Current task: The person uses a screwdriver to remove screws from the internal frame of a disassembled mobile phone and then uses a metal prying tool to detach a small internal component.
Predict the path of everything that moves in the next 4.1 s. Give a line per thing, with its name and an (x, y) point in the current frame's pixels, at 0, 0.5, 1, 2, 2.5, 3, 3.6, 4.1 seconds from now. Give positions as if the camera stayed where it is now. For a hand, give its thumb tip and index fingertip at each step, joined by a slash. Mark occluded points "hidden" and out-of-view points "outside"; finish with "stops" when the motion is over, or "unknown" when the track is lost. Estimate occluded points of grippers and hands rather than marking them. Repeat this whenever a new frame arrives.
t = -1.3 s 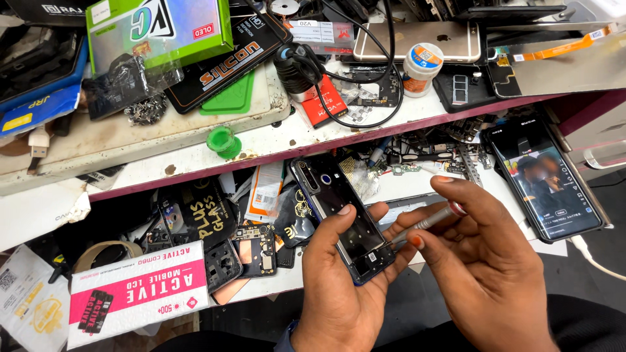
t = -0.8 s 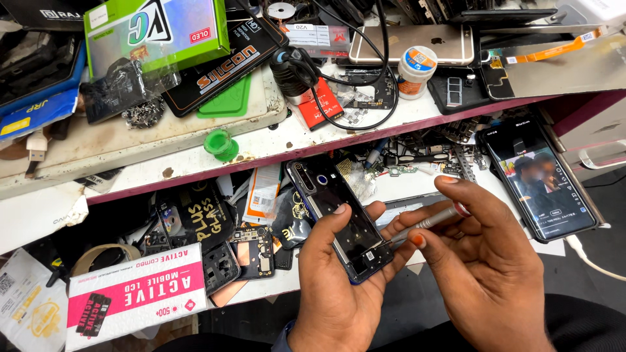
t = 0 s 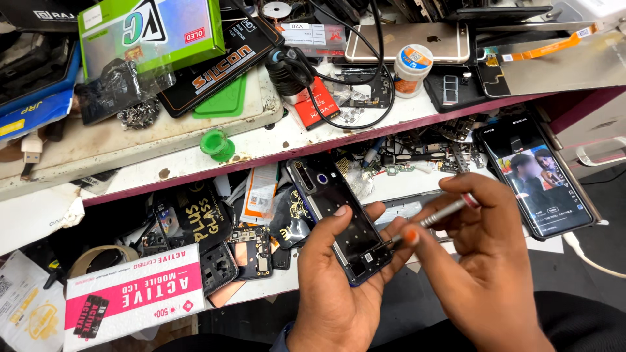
silver precision screwdriver with red cap: (430, 220) (425, 218) (427, 221) (428, 217) (423, 221) (417, 225) (422, 225) (420, 221)
right hand: (417, 231)/(450, 180) (415, 227)/(440, 176) (416, 226)/(445, 171) (426, 232)/(462, 158) (418, 237)/(447, 165) (405, 248)/(429, 182) (416, 242)/(432, 180) (411, 230)/(436, 167)

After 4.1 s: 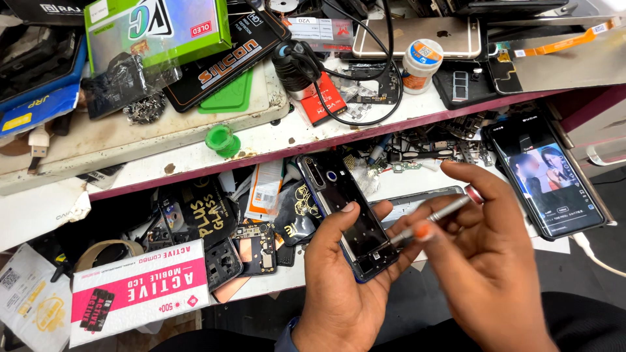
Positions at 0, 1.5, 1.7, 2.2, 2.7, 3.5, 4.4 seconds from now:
silver precision screwdriver with red cap: (431, 219) (424, 226) (415, 235) (423, 230) stops
left hand: (347, 209)/(383, 210) (348, 209)/(383, 208) (349, 209)/(383, 209) (349, 210)/(384, 209) (349, 207)/(385, 209) (346, 209)/(383, 209) (316, 202)/(381, 202)
right hand: (421, 228)/(449, 165) (408, 245)/(442, 176) (403, 256)/(431, 195) (413, 247)/(444, 188) (421, 249)/(448, 182) (422, 244)/(450, 175) (422, 245)/(449, 170)

